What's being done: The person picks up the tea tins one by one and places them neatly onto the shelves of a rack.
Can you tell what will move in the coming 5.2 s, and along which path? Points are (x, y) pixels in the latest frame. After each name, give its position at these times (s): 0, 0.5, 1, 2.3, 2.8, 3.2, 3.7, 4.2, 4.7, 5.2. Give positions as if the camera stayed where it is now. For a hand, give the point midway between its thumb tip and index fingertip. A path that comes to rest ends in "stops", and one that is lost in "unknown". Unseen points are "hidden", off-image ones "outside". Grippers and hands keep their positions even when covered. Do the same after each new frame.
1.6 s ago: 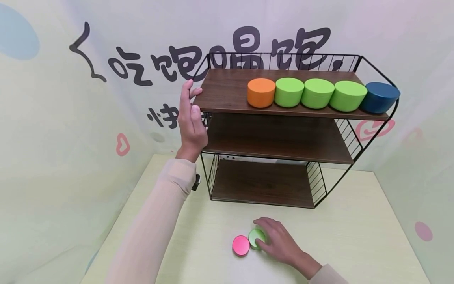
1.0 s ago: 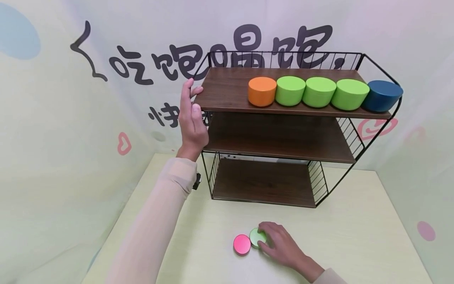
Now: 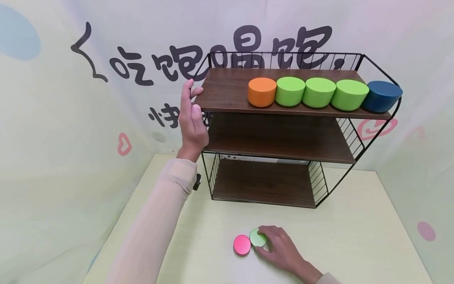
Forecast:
green round tea tin: (258, 237) (257, 237) (256, 233) (246, 212) (242, 203) (240, 196) (239, 187) (240, 177) (245, 165) (240, 138)
right hand: (251, 240) (250, 240) (248, 235) (238, 216) (235, 207) (232, 200) (231, 191) (232, 183) (237, 169) (233, 143)

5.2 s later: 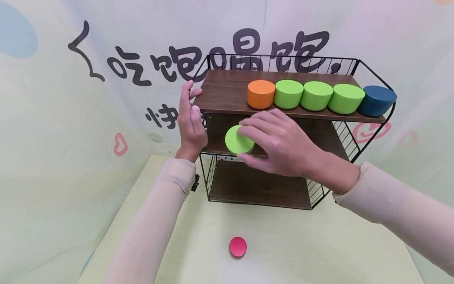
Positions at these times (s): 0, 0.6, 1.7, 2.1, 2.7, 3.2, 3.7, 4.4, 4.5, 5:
green round tea tin: (240, 140) (235, 111) (234, 92) stops
right hand: (233, 145) (228, 116) (226, 90) (226, 91) (227, 82) (236, 114) (237, 166) (237, 205) (236, 209) (233, 229)

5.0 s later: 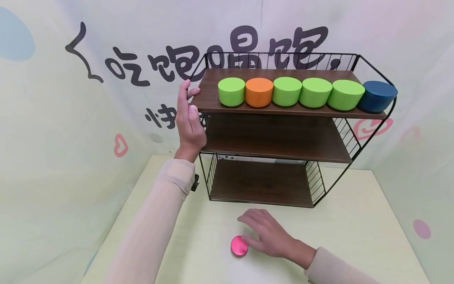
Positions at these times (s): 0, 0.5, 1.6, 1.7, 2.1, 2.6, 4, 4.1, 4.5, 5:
red round tea tin: (239, 246) (239, 246) (240, 245) (239, 245) (239, 245) (239, 241) (234, 197) (234, 194) (229, 183) (222, 160)
right hand: (234, 229) (233, 242) (233, 247) (232, 247) (232, 248) (232, 243) (230, 199) (230, 196) (228, 185) (222, 163)

